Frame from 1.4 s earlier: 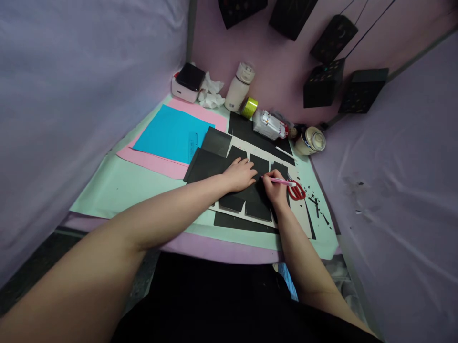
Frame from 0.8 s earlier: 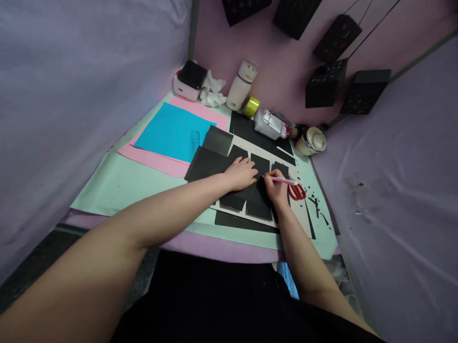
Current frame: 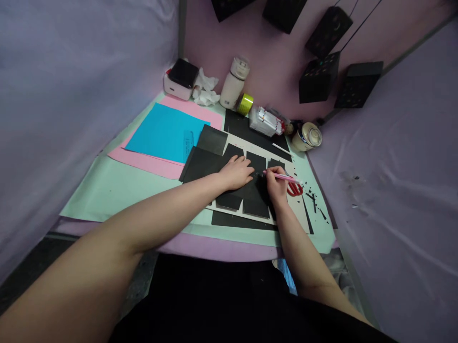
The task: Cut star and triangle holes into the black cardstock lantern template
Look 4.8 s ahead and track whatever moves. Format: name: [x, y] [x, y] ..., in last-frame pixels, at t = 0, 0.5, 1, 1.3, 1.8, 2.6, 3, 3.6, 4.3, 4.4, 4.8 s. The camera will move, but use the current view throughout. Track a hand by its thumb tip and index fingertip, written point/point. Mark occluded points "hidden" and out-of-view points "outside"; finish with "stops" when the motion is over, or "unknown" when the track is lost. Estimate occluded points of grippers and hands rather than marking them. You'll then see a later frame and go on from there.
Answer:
left hand: [252, 178]/[252, 172] [251, 177]/[252, 171] [250, 177]/[252, 171] [250, 176]/[252, 170] [251, 176]/[252, 171] [251, 175]/[253, 170] [251, 176]/[252, 170] [251, 175]/[253, 170] [249, 176]/[253, 166] [249, 175]/[252, 159] [249, 170]/[251, 152]

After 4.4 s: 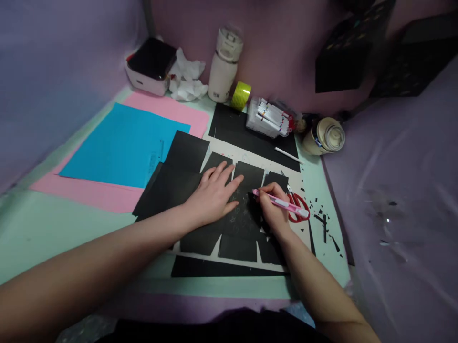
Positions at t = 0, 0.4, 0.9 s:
black cardstock lantern template: [217, 209] [222, 207] [224, 201]
left hand: [236, 200]/[241, 177] [235, 192]/[240, 168] [239, 181]/[236, 170]

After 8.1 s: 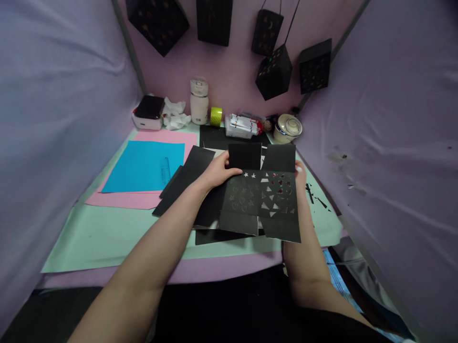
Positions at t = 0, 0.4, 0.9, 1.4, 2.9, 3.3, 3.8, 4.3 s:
pink pen-style craft knife: [298, 169] [314, 173] [300, 173] [276, 177] [274, 174] [277, 172] [273, 174] [275, 168]
left hand: [241, 172]/[241, 155] [239, 175]/[234, 165] [237, 174]/[240, 167] [248, 203]/[239, 183] [235, 198]/[225, 179] [237, 202]/[226, 183] [238, 201]/[227, 181] [236, 197]/[226, 179]
right hand: [290, 159]/[287, 157] [306, 165]/[316, 167] [293, 165]/[297, 164] [265, 170]/[271, 167] [263, 167]/[267, 165] [264, 163]/[265, 165] [255, 169]/[252, 166] [261, 162]/[259, 169]

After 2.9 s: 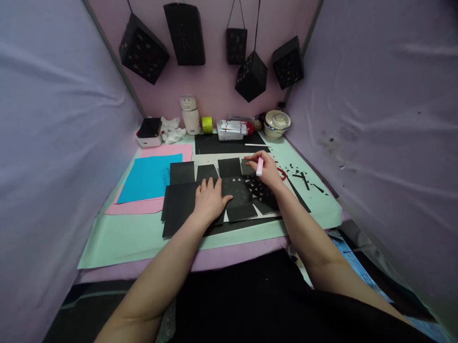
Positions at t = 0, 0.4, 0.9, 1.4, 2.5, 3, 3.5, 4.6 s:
pink pen-style craft knife: [260, 167] [260, 164] [258, 167] [259, 161] [252, 160] [248, 168] stops
left hand: [230, 194]/[219, 179] [232, 198]/[221, 182] [233, 197]/[221, 180] [231, 194]/[220, 179] [235, 196]/[227, 182] [236, 197]/[227, 182] [236, 197]/[228, 178] [233, 191]/[228, 175]
right hand: [249, 162]/[253, 159] [247, 158]/[250, 160] [241, 165]/[239, 163] [246, 158]/[246, 164] [236, 164]/[236, 163] [234, 170]/[236, 173] [237, 170]/[237, 175] [237, 168]/[237, 169]

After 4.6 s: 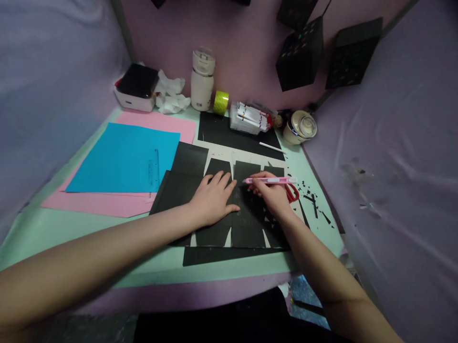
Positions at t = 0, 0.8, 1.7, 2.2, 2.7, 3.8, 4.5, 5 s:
pink pen-style craft knife: [269, 180] [265, 189] [264, 190] [260, 198] stops
right hand: [253, 179]/[252, 179] [247, 184]/[246, 186] [246, 185]/[246, 187] [243, 187]/[242, 188] [245, 187]/[244, 190] stops

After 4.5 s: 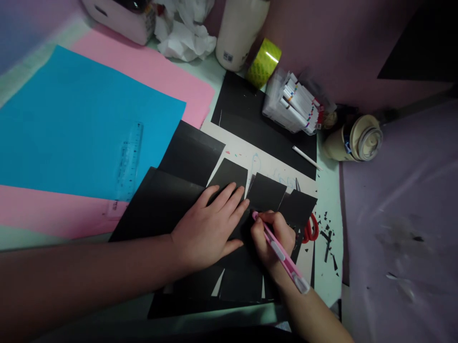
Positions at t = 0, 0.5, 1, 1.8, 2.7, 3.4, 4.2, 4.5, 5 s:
pink pen-style craft knife: [281, 252] [282, 253] [284, 253] [296, 206] [290, 208] stops
right hand: [258, 219]/[258, 225] [259, 221]/[258, 228] [259, 222]/[259, 228] [265, 207]/[271, 207] [261, 211]/[268, 212] stops

